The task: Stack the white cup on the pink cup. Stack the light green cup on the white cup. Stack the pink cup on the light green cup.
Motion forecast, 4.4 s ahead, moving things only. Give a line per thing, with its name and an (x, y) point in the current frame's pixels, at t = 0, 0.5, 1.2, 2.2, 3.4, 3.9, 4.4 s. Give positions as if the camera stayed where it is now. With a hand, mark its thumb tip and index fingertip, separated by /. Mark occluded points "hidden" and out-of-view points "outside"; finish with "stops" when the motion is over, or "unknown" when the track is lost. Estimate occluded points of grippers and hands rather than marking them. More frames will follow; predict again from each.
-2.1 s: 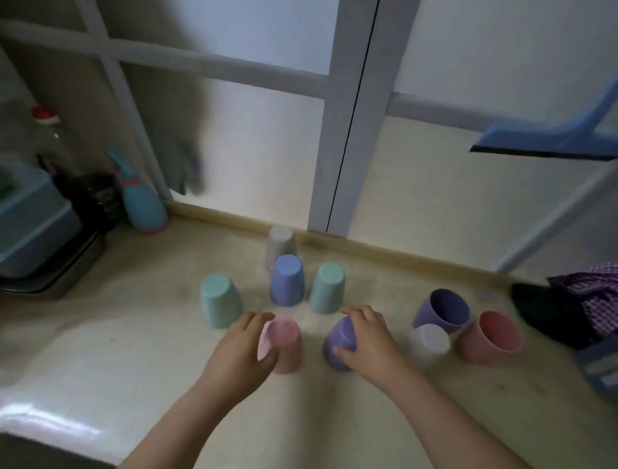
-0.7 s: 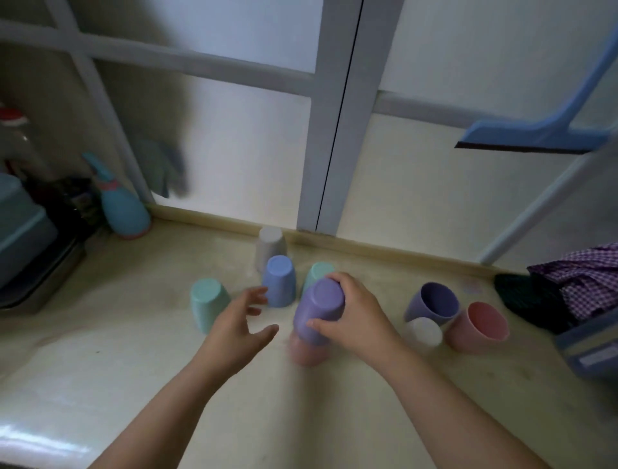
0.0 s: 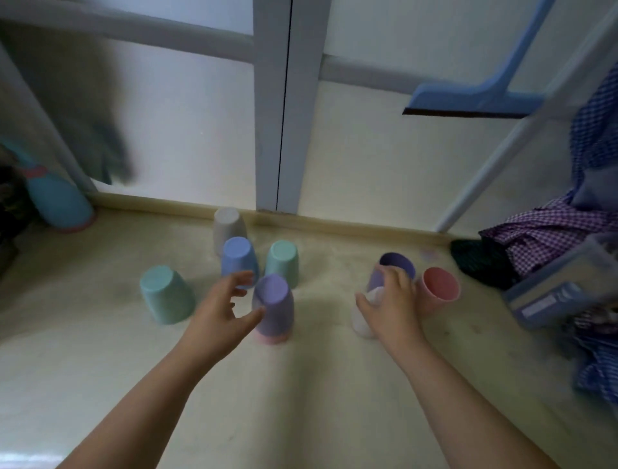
white cup: (368, 312) (355, 290) (270, 292) (274, 317) stops
light green cup: (167, 295) (167, 295) (165, 291) (275, 278) (275, 295) stops
pink cup: (436, 290) (436, 290) (436, 290) (436, 290) (439, 288) (499, 237) (310, 227)
purple cup: (392, 270) (392, 270) (392, 270) (392, 270) (402, 272) (438, 226) (177, 207)
left hand: (266, 308)/(257, 274) (257, 317)/(245, 281) (176, 303)/(140, 259) (293, 286)/(283, 246) (410, 293)/(386, 256) (455, 247)/(416, 191) (209, 239)/(181, 164)
right hand: (356, 296)/(376, 269) (347, 291)/(361, 257) (256, 304)/(268, 254) (328, 314)/(344, 264) (415, 310)/(446, 283) (499, 265)/(500, 228) (306, 249)/(305, 177)

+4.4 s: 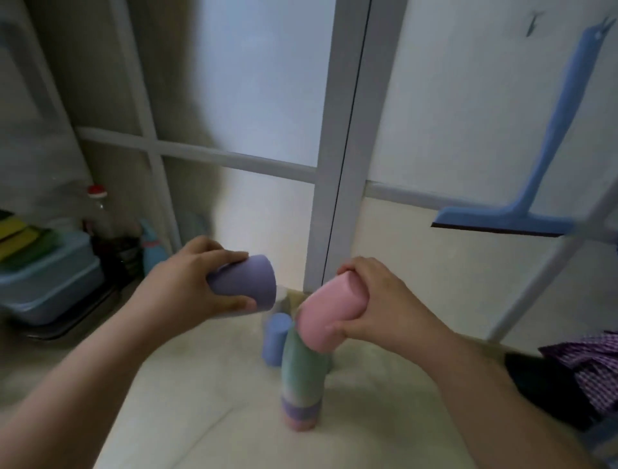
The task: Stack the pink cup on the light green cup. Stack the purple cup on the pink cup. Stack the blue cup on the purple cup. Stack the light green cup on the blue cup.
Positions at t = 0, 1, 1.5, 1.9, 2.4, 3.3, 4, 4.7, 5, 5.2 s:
pink cup: (331, 311) (303, 362) stops
purple cup: (242, 284) (290, 275) (321, 281) (313, 315) (308, 338) stops
blue cup: (276, 339) (276, 339) (276, 339) (276, 339) (278, 338) (223, 319) (232, 255) (316, 294) (311, 319) (311, 319)
light green cup: hidden hidden hidden hidden hidden hidden (394, 229) (374, 225) (333, 224) (318, 263)
left hand: (258, 310)/(250, 255) (295, 284)/(287, 219) (325, 280)/(317, 230) (324, 320)/(320, 269) (276, 334)/(275, 297) (229, 306)/(225, 284) (247, 243)/(232, 212) (332, 284)/(326, 245) (269, 241)/(274, 228) (243, 258)/(241, 245)
right hand: (329, 330)/(334, 272) (294, 313)/(307, 254) (375, 286)/(365, 271) (379, 302)/(366, 292) (353, 341)/(356, 326) (307, 346)/(309, 320) (396, 217)/(412, 191) (388, 198)/(397, 167) (330, 188)/(342, 166) (308, 235)/(319, 215)

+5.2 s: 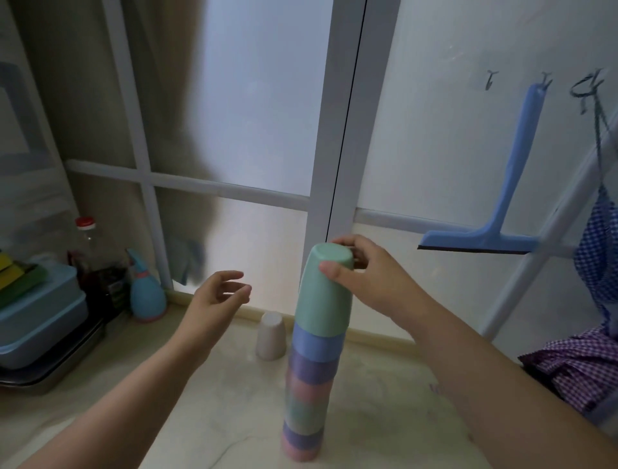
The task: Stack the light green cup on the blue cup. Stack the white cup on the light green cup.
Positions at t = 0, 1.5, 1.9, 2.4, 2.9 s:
light green cup: (324, 289) (326, 302) stops
white cup: (271, 336) (261, 323) (271, 216) (349, 226) (337, 259)
left hand: (250, 287)/(248, 275) (274, 320)/(264, 303) (278, 198)/(276, 180) (374, 205)/(357, 181) (355, 237)/(344, 213)
right hand: (318, 264)/(325, 245) (390, 313)/(386, 322) (402, 281)/(382, 278) (416, 261)/(392, 260) (424, 267)/(399, 265)

